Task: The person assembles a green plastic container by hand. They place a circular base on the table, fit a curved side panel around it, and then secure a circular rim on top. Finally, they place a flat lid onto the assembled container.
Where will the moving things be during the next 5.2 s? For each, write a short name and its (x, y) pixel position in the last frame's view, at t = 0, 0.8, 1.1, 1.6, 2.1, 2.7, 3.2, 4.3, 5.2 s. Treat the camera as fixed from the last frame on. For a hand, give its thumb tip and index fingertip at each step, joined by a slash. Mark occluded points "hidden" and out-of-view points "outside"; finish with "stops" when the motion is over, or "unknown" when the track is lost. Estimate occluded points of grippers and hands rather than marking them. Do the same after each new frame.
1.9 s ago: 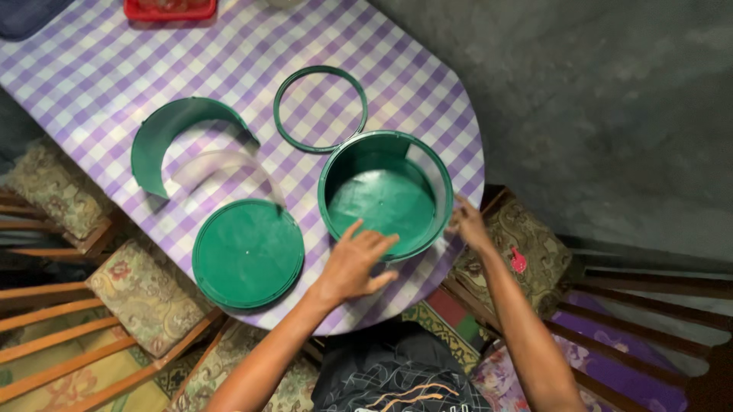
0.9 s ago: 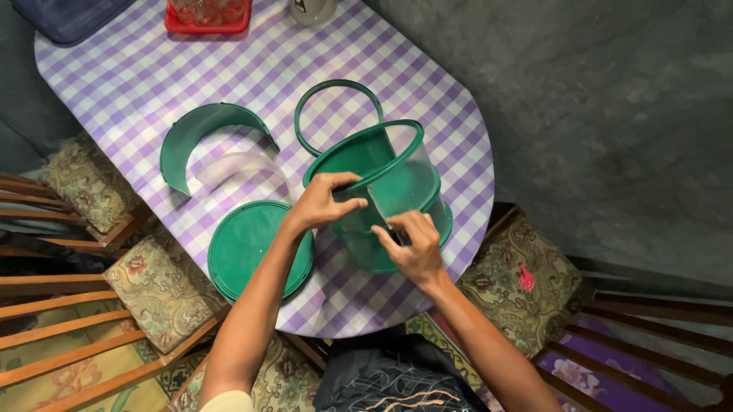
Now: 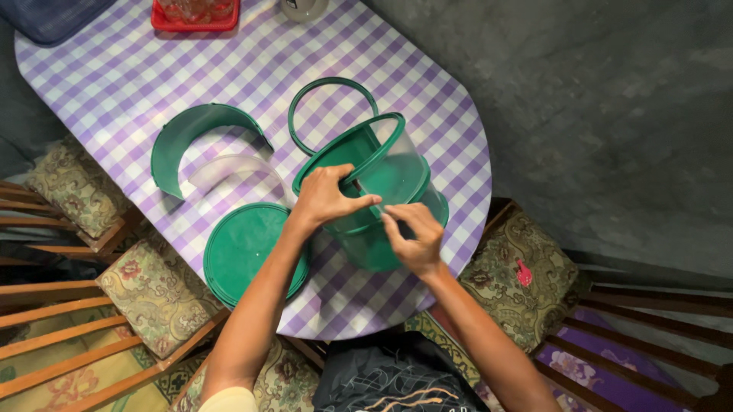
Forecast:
green cylindrical container with clear panels: (373, 190) (356, 188) (358, 189) (358, 192) (360, 200) (365, 206) (361, 204) (356, 200) (377, 247)
left hand: (378, 201)/(351, 189) (337, 175)/(321, 160) (350, 180)/(334, 164) (350, 174)/(336, 165) (363, 189)/(347, 178) (372, 214)/(355, 199) (364, 198)/(339, 192) (369, 155)/(378, 127) (409, 311)/(436, 282)
right hand: (388, 214)/(392, 206) (386, 199)/(392, 177) (393, 199)/(394, 182) (395, 199)/(394, 183) (408, 216)/(406, 201) (417, 230)/(415, 216) (411, 221)/(408, 207) (396, 187)/(399, 164) (428, 199)/(415, 203)

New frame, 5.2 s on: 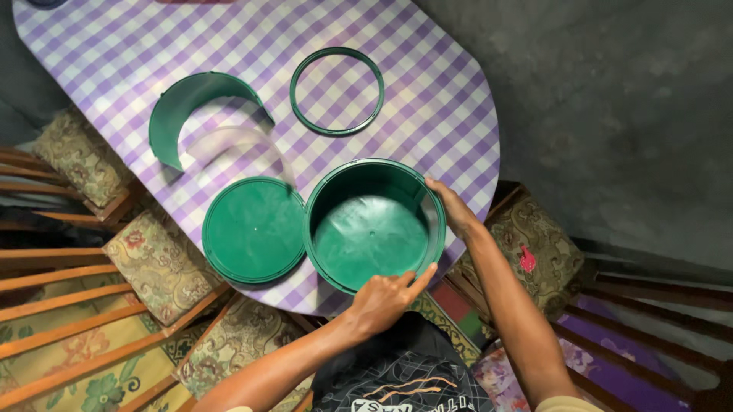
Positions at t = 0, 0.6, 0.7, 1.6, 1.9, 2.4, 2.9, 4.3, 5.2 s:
green cylindrical container with clear panels: (374, 227) (372, 231) (370, 231) (385, 199) (385, 199) (381, 185) (388, 182) stops
left hand: (403, 292)/(432, 264) (337, 254)/(290, 236) (332, 252)/(290, 234) (318, 230)/(309, 199) (336, 247)/(314, 212) (319, 218)/(316, 202) (329, 223)/(327, 217) (326, 218)/(315, 202) (334, 198)/(329, 175)
right hand: (430, 179)/(417, 182) (427, 186)/(417, 192) (427, 186)/(417, 191) (451, 174)/(438, 176) (450, 171)/(437, 177) (453, 168)/(441, 171) (457, 166)/(445, 165) (458, 165)/(445, 166) (451, 159)/(444, 157)

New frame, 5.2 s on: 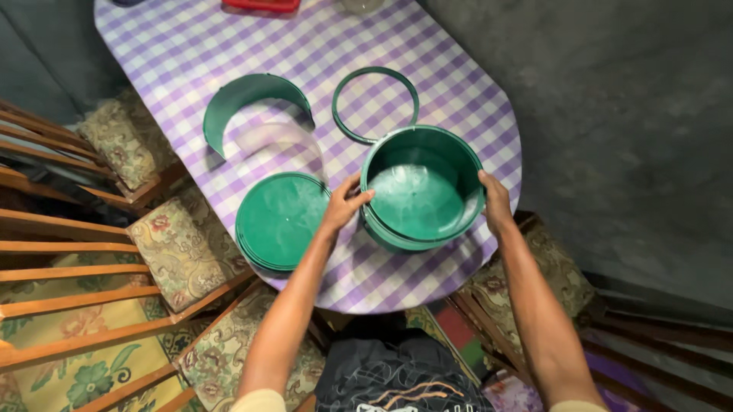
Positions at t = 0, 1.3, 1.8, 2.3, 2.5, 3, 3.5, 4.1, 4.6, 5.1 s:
green cylindrical container with clear panels: (421, 189) (418, 176) (411, 168) (401, 172) (401, 175) (405, 180) (406, 183) (393, 182) (404, 202) (404, 202)
flat round green lid: (285, 221) (285, 221) (285, 221) (285, 221) (285, 214) (283, 212) (263, 219) (276, 176) (356, 148) (419, 85)
left hand: (372, 193)/(368, 173) (383, 144)/(378, 140) (276, 165)/(280, 167) (246, 221)/(236, 215) (244, 221)/(237, 218) (239, 208)/(233, 203) (210, 218)/(211, 215) (208, 171)/(214, 169) (278, 146)/(289, 134) (311, 161)/(315, 140)
right hand: (482, 173)/(473, 172) (457, 131)/(462, 124) (458, 131)/(472, 119) (470, 127)/(472, 123) (469, 129)/(472, 123) (482, 125)/(474, 127) (484, 127)/(475, 128) (443, 136)/(455, 121) (423, 152)/(423, 136) (467, 134)/(477, 119)

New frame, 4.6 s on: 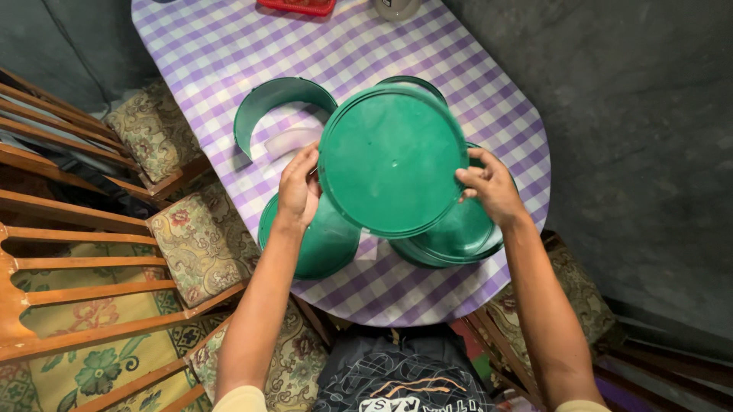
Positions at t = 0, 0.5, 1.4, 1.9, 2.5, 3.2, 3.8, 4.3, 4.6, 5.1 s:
flat round green lid: (394, 162) (458, 102) (421, 169) (429, 164) (459, 177) (486, 199) (462, 205) (459, 205) stops
left hand: (312, 154)/(324, 142) (343, 171)/(348, 149) (354, 155)/(364, 145) (356, 150)/(372, 154) (387, 188)/(391, 168) (382, 213)/(384, 202) (400, 229)/(393, 218) (401, 225)/(392, 212) stops
right hand: (458, 169)/(458, 154) (504, 155)/(514, 139) (492, 174)/(486, 161) (490, 171)/(489, 162) (516, 185)/(524, 174) (536, 218)/(544, 203) (514, 218)/(527, 197) (514, 205)/(524, 193) (509, 202)/(518, 191) (508, 200)/(517, 188)

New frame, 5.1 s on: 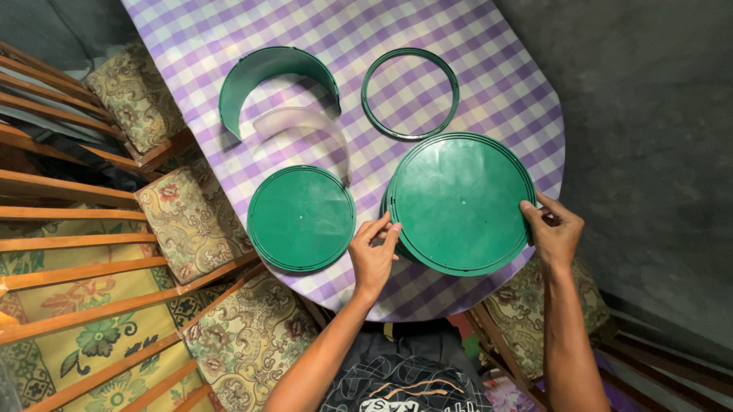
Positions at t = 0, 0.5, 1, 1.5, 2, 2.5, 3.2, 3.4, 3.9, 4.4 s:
left hand: (399, 227)/(391, 211) (399, 226)/(392, 211) (390, 207)/(383, 197) (392, 199)/(389, 189) (394, 197)/(390, 182) (433, 143)/(434, 139) (445, 138)/(444, 138) (444, 138)/(444, 138) (444, 138)/(444, 138) (417, 147)/(417, 143)
right hand: (523, 204)/(535, 190) (523, 202)/(534, 188) (522, 201)/(533, 189) (518, 198)/(531, 186) (523, 199)/(533, 188) (524, 186)/(527, 188) (459, 136)/(459, 133) (456, 136)/(459, 135) (459, 135)/(461, 131) (514, 174)/(510, 189)

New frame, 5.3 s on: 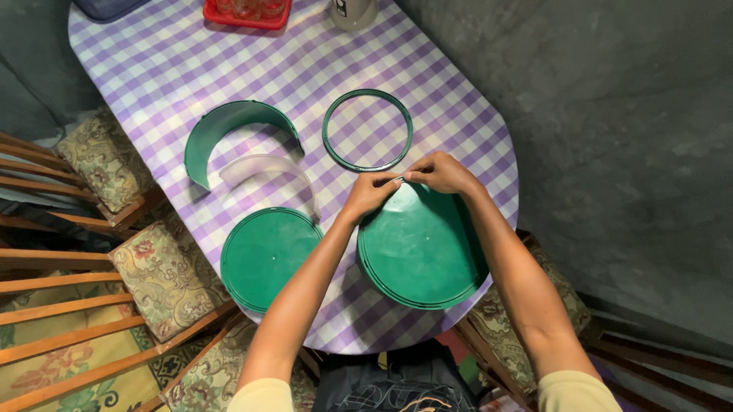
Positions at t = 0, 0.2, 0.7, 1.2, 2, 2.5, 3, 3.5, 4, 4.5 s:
green cylindrical container with clear panels: hidden hidden hidden hidden hidden hidden hidden hidden (426, 248) (400, 269)
flat round green lid: (425, 240) (422, 242) (424, 244) (422, 250) (423, 246) (423, 243) (417, 243) (419, 239) (446, 196) (418, 211)
left hand: (399, 183)/(400, 177) (397, 184)/(398, 182) (390, 188)/(390, 184) (418, 187)/(418, 186) (370, 204)/(366, 201) (417, 182)/(413, 184) (409, 182)/(408, 184) (422, 176)/(412, 170) (387, 199)/(375, 178) (357, 204)/(344, 189)
right hand: (408, 177)/(408, 174) (405, 179)/(408, 178) (431, 179)/(432, 181) (434, 187)/(437, 191) (463, 202)/(465, 207) (464, 193)/(460, 198) (466, 199)/(463, 204) (478, 213)/(475, 214) (493, 236)/(490, 239) (507, 231)/(500, 238)

